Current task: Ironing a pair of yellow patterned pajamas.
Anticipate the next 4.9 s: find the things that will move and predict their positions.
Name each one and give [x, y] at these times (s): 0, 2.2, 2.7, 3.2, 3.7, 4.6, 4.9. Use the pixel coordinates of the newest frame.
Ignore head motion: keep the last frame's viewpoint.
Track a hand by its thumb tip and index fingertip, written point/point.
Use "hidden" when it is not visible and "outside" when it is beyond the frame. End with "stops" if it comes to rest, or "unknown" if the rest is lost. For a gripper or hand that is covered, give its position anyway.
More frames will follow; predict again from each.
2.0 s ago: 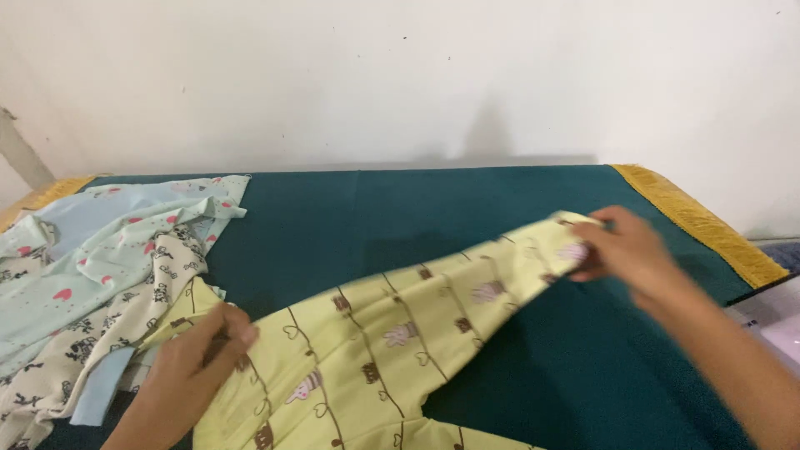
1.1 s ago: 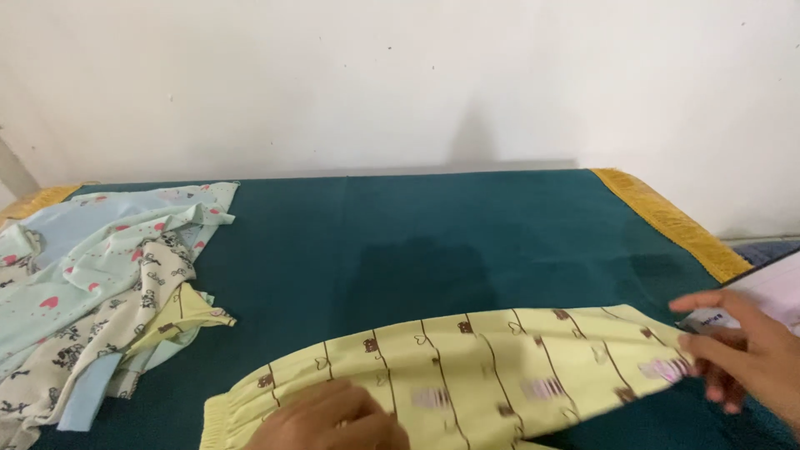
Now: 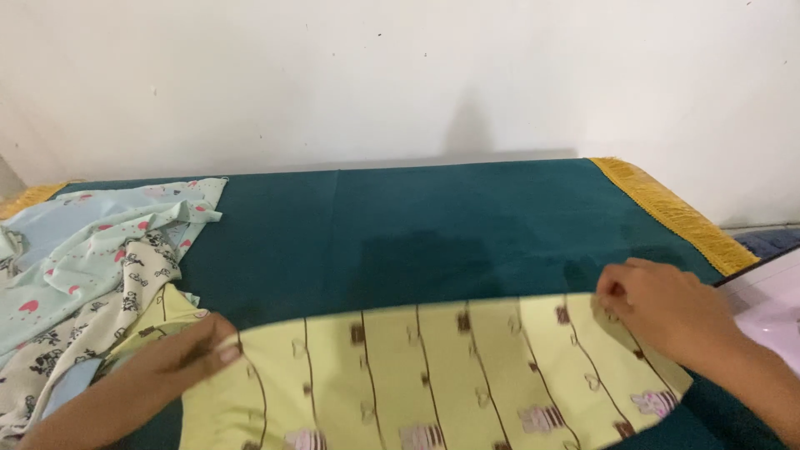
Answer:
yellow patterned pajama pants: [431, 379] [424, 376] [424, 376] [418, 374] [407, 373] [404, 387] [417, 390]
left hand: [241, 351]/[230, 361] [74, 422]/[84, 398] [143, 420]/[144, 402] [252, 371]/[240, 380] [226, 344]/[218, 361] [246, 341]/[235, 347] [327, 332]/[309, 340]

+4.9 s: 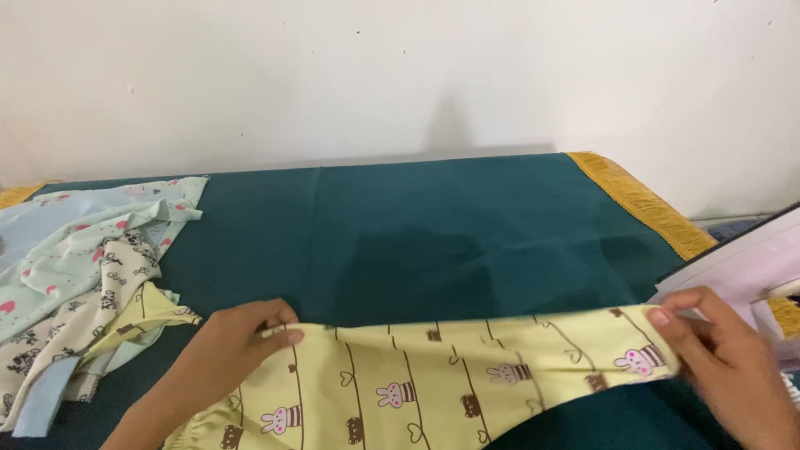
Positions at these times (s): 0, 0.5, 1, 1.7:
left hand: [305, 331]/[288, 339] [397, 421]/[393, 421] [422, 434]/[396, 438] [390, 440]/[382, 420]
right hand: [659, 313]/[661, 319] [651, 372]/[652, 335] [676, 384]/[669, 363] [691, 361]/[673, 335]

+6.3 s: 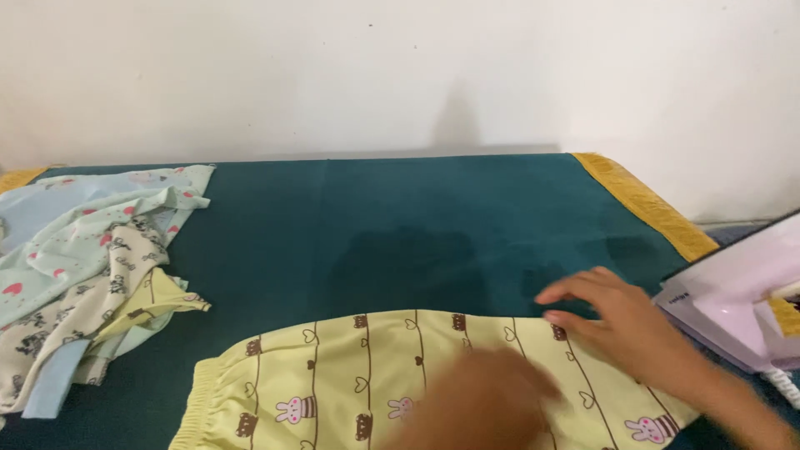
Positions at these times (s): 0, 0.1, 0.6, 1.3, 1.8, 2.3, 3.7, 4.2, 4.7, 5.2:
yellow patterned pajama pants: [406, 375] [460, 394] [434, 384] [431, 389] [426, 385] [427, 377] [411, 385] [405, 389] stops
lilac clothes iron: [744, 297] [744, 297] [744, 297] [744, 297] [744, 297] [744, 297] [744, 297] [744, 297] [621, 321] [586, 348]
left hand: [493, 405]/[529, 384] [462, 352]/[481, 330] [423, 308]/[406, 309] [479, 331]/[456, 319] [460, 331]/[447, 317] [378, 304]/[364, 317] [237, 320]/[223, 345] [240, 341]/[227, 354] [249, 332]/[236, 347] [245, 330]/[233, 346]
right hand: [546, 318]/[545, 297] [574, 325]/[572, 305] [607, 318]/[618, 317] [563, 339]/[553, 306] [624, 331]/[635, 327] [594, 298]/[603, 287] [731, 414]/[715, 386] unknown

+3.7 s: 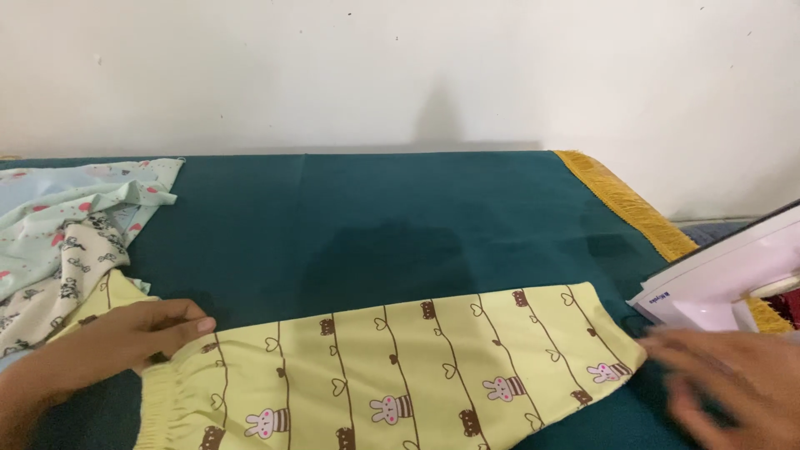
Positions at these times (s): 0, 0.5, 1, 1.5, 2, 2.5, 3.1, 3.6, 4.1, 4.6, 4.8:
lilac clothes iron: [738, 278] [738, 278] [596, 309] [559, 333] [547, 322] [536, 314] [533, 309] [527, 307] [523, 297] [551, 290] [549, 298]
left hand: [213, 316]/[198, 343] [217, 338]/[203, 352] [226, 328]/[213, 344] [222, 327]/[209, 343] [216, 327]/[205, 340] [216, 325]/[208, 339] [205, 325]/[199, 343] stops

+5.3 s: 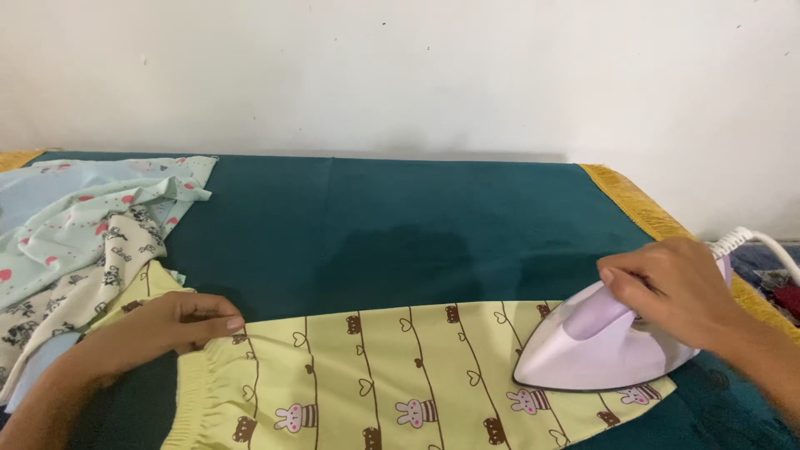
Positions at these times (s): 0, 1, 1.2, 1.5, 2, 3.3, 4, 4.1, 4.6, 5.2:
lilac clothes iron: [619, 335] [610, 349] [612, 345] [608, 359] [589, 364] [599, 338] [610, 331] [606, 321] [602, 310] [602, 305]
left hand: [245, 322]/[237, 339] [243, 322]/[237, 339] [250, 325]/[240, 342] [235, 352]/[230, 340] [243, 317]/[240, 306] [229, 310]/[246, 296] stops
right hand: [604, 273]/[612, 290] [604, 289]/[624, 308] [597, 289]/[621, 306] [613, 308]/[630, 320] [572, 313]/[600, 328] [565, 263]/[592, 299] [582, 262]/[597, 286] [569, 243]/[592, 282] [570, 220]/[579, 259] [566, 224]/[577, 246]

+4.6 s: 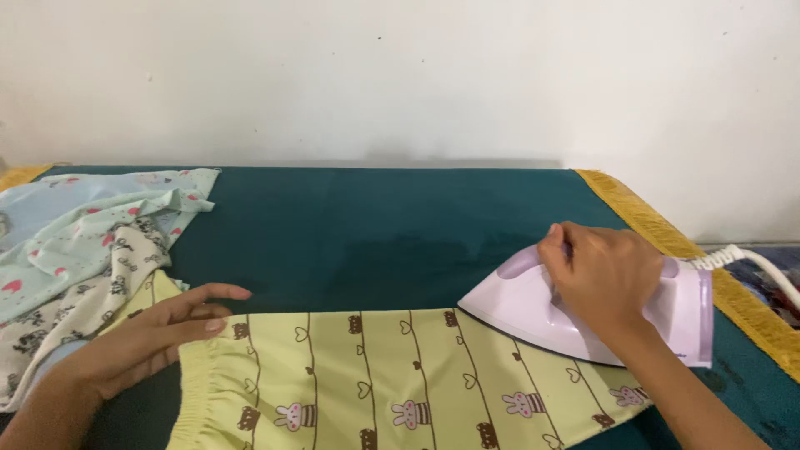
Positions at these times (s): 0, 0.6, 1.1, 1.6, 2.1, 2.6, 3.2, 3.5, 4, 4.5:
yellow patterned pajama pants: [409, 384] [407, 382] [406, 384] [405, 383] [401, 385] [400, 385] [400, 385] [400, 384] [399, 380] [375, 378]
lilac clothes iron: [590, 312] [589, 308] [589, 311] [589, 313] [589, 321] [588, 319] [590, 321] [592, 316] [604, 315] [486, 378]
left hand: [226, 320]/[241, 304] [226, 321]/[239, 305] [228, 320]/[236, 305] [222, 325]/[234, 306] [221, 319]/[228, 305] [216, 323]/[230, 300] [220, 319]/[228, 302] [213, 321]/[223, 302] [216, 322]/[228, 303] [222, 315]/[240, 300]
right hand: [556, 225]/[567, 263] [552, 229]/[564, 251] [556, 232]/[573, 258] [561, 239]/[590, 272] [568, 243]/[585, 257] [563, 241]/[578, 256] [559, 243]/[576, 261] [565, 237]/[579, 262] [608, 233]/[612, 262] [493, 314]/[506, 334]

